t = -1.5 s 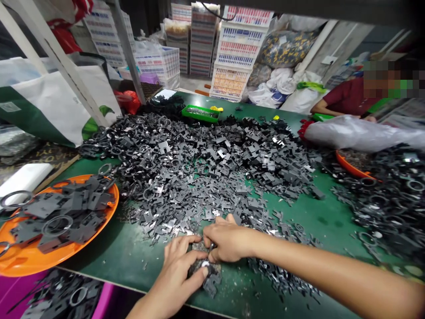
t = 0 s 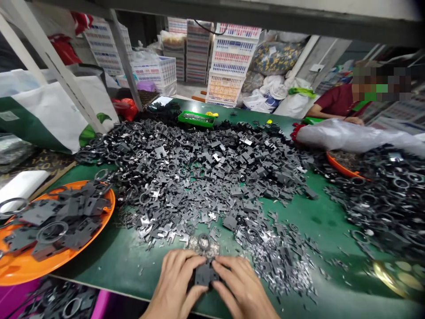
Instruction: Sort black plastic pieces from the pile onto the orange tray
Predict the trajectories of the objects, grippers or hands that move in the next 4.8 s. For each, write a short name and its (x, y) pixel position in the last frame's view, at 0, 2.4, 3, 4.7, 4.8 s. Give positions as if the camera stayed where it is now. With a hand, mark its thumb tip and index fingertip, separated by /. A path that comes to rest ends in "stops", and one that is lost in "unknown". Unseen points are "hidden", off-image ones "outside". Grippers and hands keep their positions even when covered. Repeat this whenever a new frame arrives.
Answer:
black plastic plate assembly: (205, 275) (49, 241) stops
left hand: (203, 282)/(205, 262) (123, 220)/(110, 213) (168, 235)/(173, 231) unknown
right hand: (221, 280)/(213, 266) (227, 190)/(226, 187) (196, 172)/(198, 172) (184, 164)/(183, 162) (188, 175)/(188, 174)

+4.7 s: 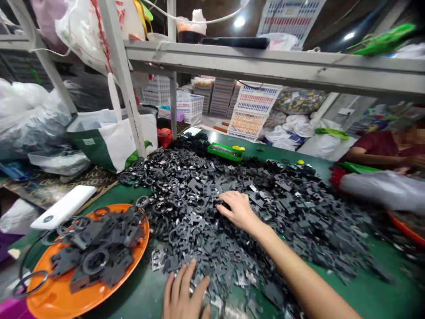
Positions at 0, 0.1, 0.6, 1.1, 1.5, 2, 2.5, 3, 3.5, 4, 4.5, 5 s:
small black notched plastic piece: hidden hidden hidden hidden (260, 302) outside outside outside hidden hidden hidden hidden
right hand: (220, 204)/(218, 201) (226, 219)/(225, 217) outside outside outside outside outside outside outside outside outside outside

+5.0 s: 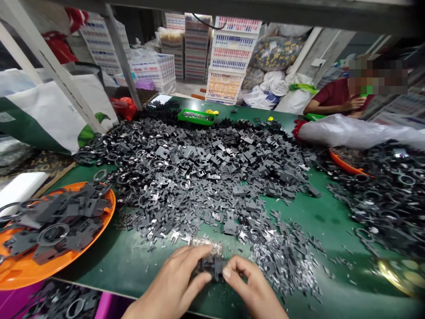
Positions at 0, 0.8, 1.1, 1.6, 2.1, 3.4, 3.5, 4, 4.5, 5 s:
black plastic plate assembly: (214, 268) (212, 264) (212, 270) (206, 265) hidden (208, 277) (214, 283) (205, 271) (214, 277) (215, 278)
black plastic ring with metal stud: hidden hidden hidden (151, 195) (187, 253) (195, 269) (195, 272) (194, 272) (203, 259) (204, 257)
left hand: (202, 277)/(210, 253) (204, 275)/(215, 269) (203, 269)/(208, 259) (153, 198)/(157, 203) (201, 264)/(199, 248) (203, 271)/(209, 255) (203, 271)/(209, 257) (203, 272)/(207, 261) stops
right hand: (222, 266)/(230, 282) (221, 267)/(227, 274) (214, 245)/(220, 251) (190, 229)/(191, 227) (197, 264)/(197, 263) (203, 270)/(192, 257) (200, 269)/(194, 271) (202, 290)/(195, 271) (211, 261)/(211, 263) (209, 258)/(215, 263)

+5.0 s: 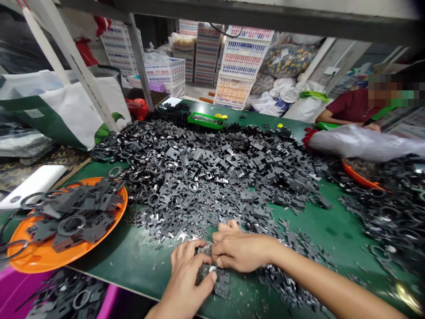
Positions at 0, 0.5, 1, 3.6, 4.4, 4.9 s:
black plastic plate assembly: (222, 283) (221, 282) (221, 283) (89, 257) hidden hidden
black plastic ring with metal stud: (211, 261) (208, 256) (212, 251) hidden hidden hidden
left hand: (210, 273)/(214, 267) (211, 274)/(215, 266) (207, 273)/(212, 267) (74, 258)/(88, 243) unknown
right hand: (217, 262)/(223, 267) (218, 260)/(222, 265) (226, 228)/(229, 226) unknown

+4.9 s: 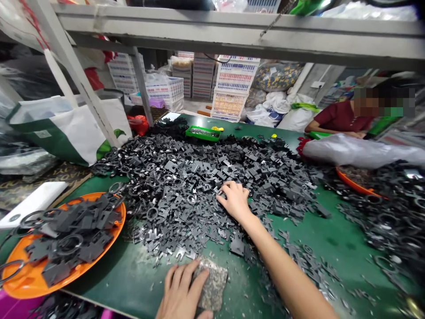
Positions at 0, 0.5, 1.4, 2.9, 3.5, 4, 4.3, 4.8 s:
black plastic plate assembly: hidden hidden (207, 249) (209, 291) stops
small black notched plastic piece: hidden hidden hidden hidden (189, 259) (218, 256) (224, 277) (223, 288)
left hand: (211, 312)/(208, 272) (205, 198)/(207, 195) (213, 252)/(218, 248) outside (191, 260)/(195, 261) (216, 257)/(221, 259) (227, 286)/(231, 269) (216, 284)/(219, 286)
right hand: (221, 189)/(222, 191) (231, 240)/(227, 236) (257, 240)/(254, 233) outside (244, 314)/(239, 318) (244, 281)/(240, 282) (231, 283)/(228, 284) (235, 289)/(231, 290)

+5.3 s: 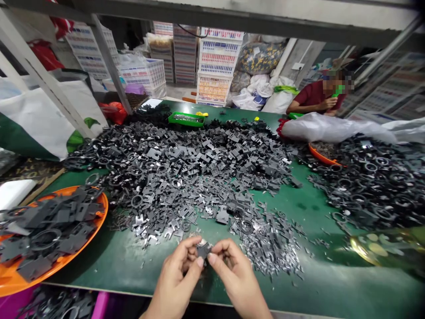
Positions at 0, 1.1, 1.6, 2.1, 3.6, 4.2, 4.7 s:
small flat black plastic piece: hidden (219, 229) (210, 250) (207, 258) hidden hidden hidden
left hand: (200, 256)/(200, 239) (205, 225)/(210, 225) (200, 251)/(207, 235) (185, 267)/(191, 244) (177, 270)/(179, 247) (141, 212)/(143, 209) (138, 194)/(141, 187)
right hand: (210, 254)/(211, 258) (224, 230)/(223, 238) (216, 250)/(221, 264) (210, 257)/(213, 271) (222, 236)/(224, 243) (197, 237)/(199, 243) (195, 238)/(197, 244)

